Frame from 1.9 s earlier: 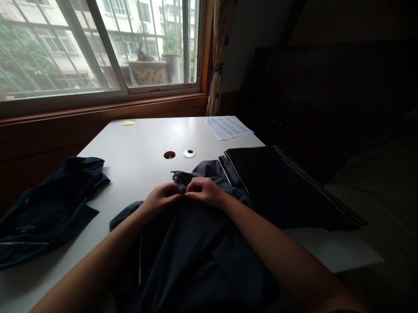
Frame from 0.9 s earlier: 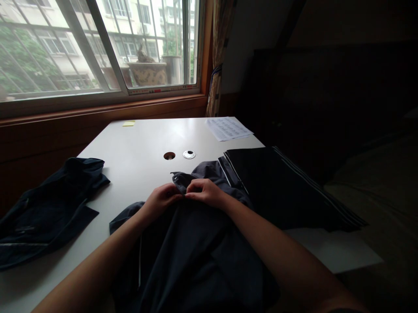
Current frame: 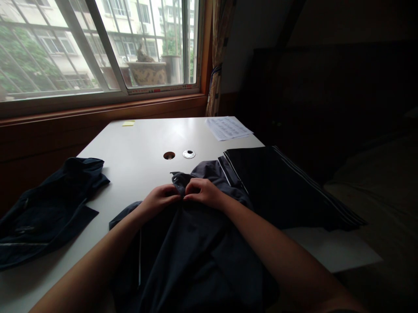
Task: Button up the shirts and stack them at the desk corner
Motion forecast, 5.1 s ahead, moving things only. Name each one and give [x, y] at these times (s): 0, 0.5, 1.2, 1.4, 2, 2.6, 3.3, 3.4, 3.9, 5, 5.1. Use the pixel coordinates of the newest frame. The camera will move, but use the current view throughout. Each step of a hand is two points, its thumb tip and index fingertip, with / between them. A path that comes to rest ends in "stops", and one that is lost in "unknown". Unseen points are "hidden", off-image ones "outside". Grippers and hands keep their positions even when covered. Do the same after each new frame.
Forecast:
left hand: [182, 197]/[183, 196] [182, 198]/[184, 194] [182, 196]/[183, 195] [180, 192]/[179, 193] [175, 188]/[174, 188] [174, 196]/[173, 192] [159, 180]/[158, 175] [162, 182]/[161, 178] [163, 183]/[165, 181] [172, 184]/[172, 186] [171, 182]/[172, 185]
right hand: [184, 200]/[187, 195] [184, 201]/[184, 190] [187, 196]/[187, 195] [190, 189]/[192, 188] [194, 178]/[194, 181] [195, 182]/[195, 178] [197, 179]/[192, 173] [195, 185]/[189, 176] [184, 198]/[181, 190] [188, 190]/[184, 189] [187, 191]/[184, 189]

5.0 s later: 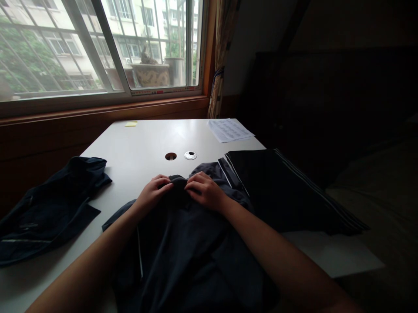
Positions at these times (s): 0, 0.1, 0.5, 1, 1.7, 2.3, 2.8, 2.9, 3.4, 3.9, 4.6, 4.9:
left hand: [174, 184]/[174, 187] [172, 183]/[173, 185] [170, 180]/[173, 184] [172, 181]/[173, 185] [172, 181]/[172, 185] [171, 180]/[172, 184] [163, 182]/[161, 181] [163, 186]/[160, 189] [158, 183]/[156, 185] [155, 189]/[157, 185] [150, 191]/[149, 192] [141, 169]/[141, 163]
right hand: [189, 191]/[185, 190] [188, 192]/[185, 190] [186, 199]/[182, 188] [188, 194]/[183, 192] [188, 194]/[185, 195] [187, 196]/[187, 195] [189, 194]/[193, 193] [190, 192]/[197, 192] [198, 178]/[198, 175] [202, 182]/[203, 170] [204, 183]/[206, 184] [213, 166]/[211, 166]

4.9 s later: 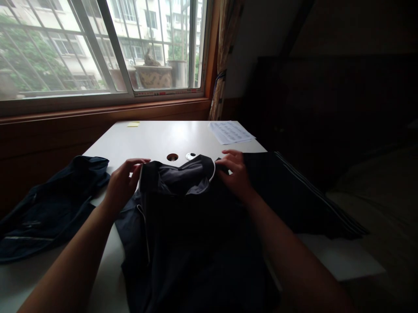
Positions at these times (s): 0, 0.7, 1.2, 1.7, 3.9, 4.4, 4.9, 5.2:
navy polo shirt with white piping: [192, 233] [192, 238] [192, 236] [193, 238] hidden [158, 206] [152, 183] [152, 187]
left hand: [144, 169]/[145, 163] [156, 188]/[160, 173] [148, 178]/[148, 167] [139, 167]/[137, 171] unknown
right hand: [215, 168]/[214, 168] [207, 183]/[204, 174] [212, 172]/[209, 171] [213, 183]/[212, 179] [187, 226]/[179, 210] [191, 198]/[189, 193] [176, 111]/[174, 113] [127, 135]/[132, 139]

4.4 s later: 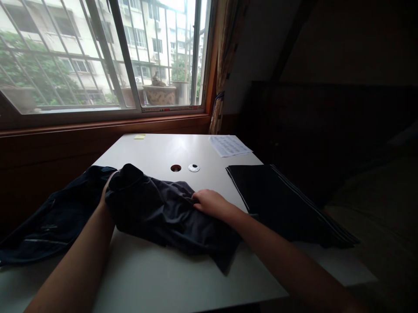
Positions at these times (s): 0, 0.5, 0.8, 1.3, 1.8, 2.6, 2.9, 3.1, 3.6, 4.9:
navy polo shirt with white piping: [167, 213] [182, 186] hidden [89, 207] [78, 208] stops
black polo shirt: [283, 203] [283, 203] [283, 203] [283, 203] [283, 203] [283, 203] [292, 205] [291, 201] [273, 197] [226, 209]
left hand: [124, 172]/[123, 174] [157, 191]/[156, 168] [183, 199]/[181, 187] unknown
right hand: [195, 206]/[193, 202] [192, 136]/[189, 137] [161, 154]/[159, 155] [210, 178]/[208, 171] [219, 194]/[216, 188] [241, 196]/[245, 187] [252, 195]/[252, 193] [257, 189]/[256, 190] [244, 185]/[241, 185] [237, 157]/[230, 155]

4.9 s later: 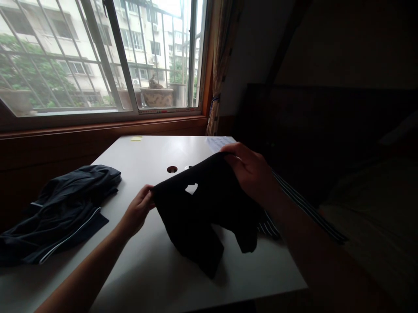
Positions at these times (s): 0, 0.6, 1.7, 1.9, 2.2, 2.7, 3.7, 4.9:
black polo shirt: [209, 207] [192, 204] [210, 220] [210, 219] [194, 218] [186, 208] [181, 224] [200, 213]
left hand: [155, 190]/[157, 193] [154, 174]/[156, 171] [118, 205]/[126, 198] [109, 227]/[120, 217] [102, 213]/[98, 201] [117, 170]/[113, 162] [125, 185]/[126, 177] [184, 210]/[191, 199]
right hand: [226, 158]/[219, 156] [252, 152]/[250, 154] [264, 237]/[260, 240] [225, 212]/[222, 207] [188, 219]/[177, 199] [203, 178]/[198, 175] [226, 237]/[214, 218] [208, 172]/[205, 174]

